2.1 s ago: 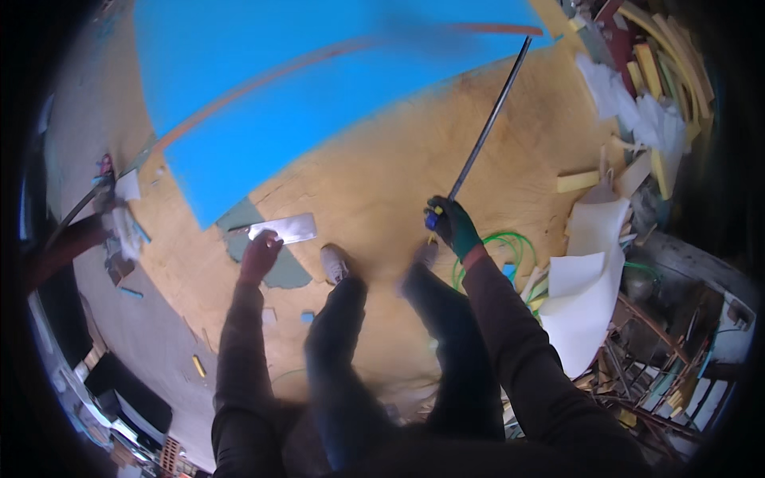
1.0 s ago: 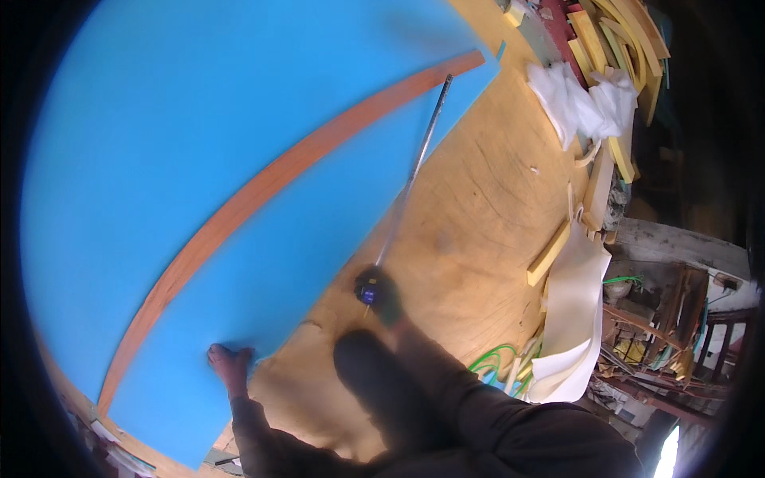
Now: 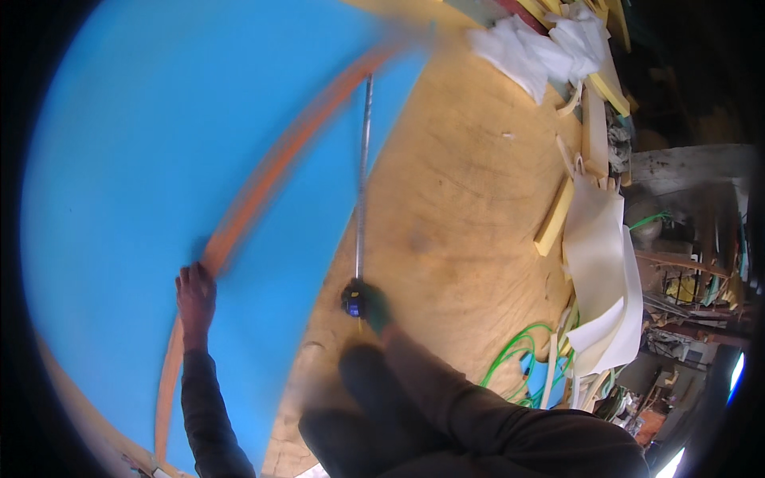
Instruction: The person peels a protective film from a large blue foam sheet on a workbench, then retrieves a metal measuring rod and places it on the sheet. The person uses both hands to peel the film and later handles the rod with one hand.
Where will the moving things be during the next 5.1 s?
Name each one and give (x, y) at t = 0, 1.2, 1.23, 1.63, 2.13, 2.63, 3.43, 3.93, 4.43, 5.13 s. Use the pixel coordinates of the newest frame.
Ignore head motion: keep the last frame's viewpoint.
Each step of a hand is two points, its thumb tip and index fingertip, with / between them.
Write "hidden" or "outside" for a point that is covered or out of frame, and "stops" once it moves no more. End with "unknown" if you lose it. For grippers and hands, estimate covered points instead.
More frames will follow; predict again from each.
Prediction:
metal tape measure with extended blade: (362, 201) (323, 213) (305, 220) (176, 369) (186, 365) (208, 417) (188, 438) (209, 423) (227, 425) (208, 426)
long wooden straightedge: (237, 221) (146, 322) (146, 322) (146, 322) (146, 322) (150, 355) (159, 335) (140, 363) (156, 310) (116, 283)
left hand: (207, 280)/(197, 264) (319, 389)/(314, 379) (318, 389)/(313, 379) (281, 424)/(282, 408) (298, 437)/(302, 431) (291, 441)/(296, 437) (274, 459)/(279, 453) (290, 440)/(294, 435) (308, 450)/(312, 446) (288, 457)/(293, 453)
right hand: (357, 280)/(350, 282) (346, 307)/(339, 317) (336, 318)/(328, 326) (269, 410)/(273, 414) (252, 419)/(251, 420) (184, 306)/(163, 290) (188, 270)/(167, 263) (163, 307)/(141, 305) (194, 223)/(170, 215) (146, 212)/(126, 211)

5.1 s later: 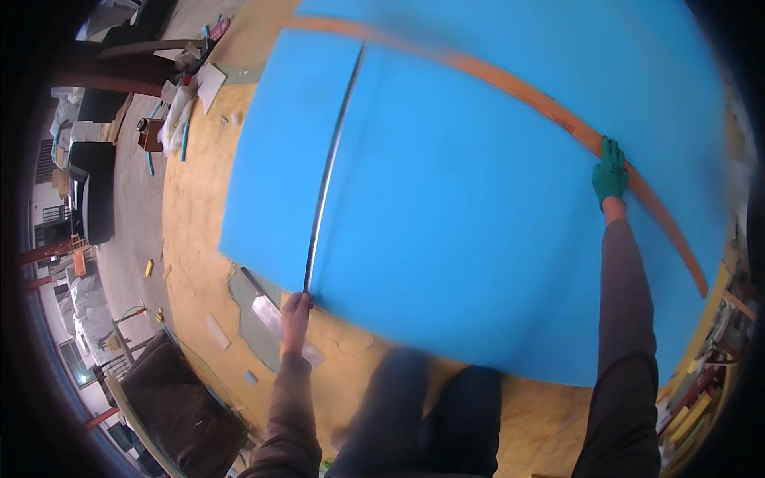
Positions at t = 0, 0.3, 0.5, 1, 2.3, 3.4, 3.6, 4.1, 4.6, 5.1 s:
metal tape measure with extended blade: (326, 177) (337, 151) (347, 156) (346, 159) (343, 214) (350, 171) stops
long wooden straightedge: (550, 108) (548, 107) (545, 101) (558, 89) stops
left hand: (304, 293)/(309, 297) (308, 266)/(313, 272) (317, 259)/(321, 266) (314, 266)/(318, 276) (308, 314)/(314, 318) (312, 295)/(319, 298) stops
right hand: (604, 162)/(606, 134) (606, 160)/(605, 134) (610, 155)/(607, 131) (552, 154)/(569, 141) (563, 152)/(573, 140) (558, 310)/(576, 312) stops

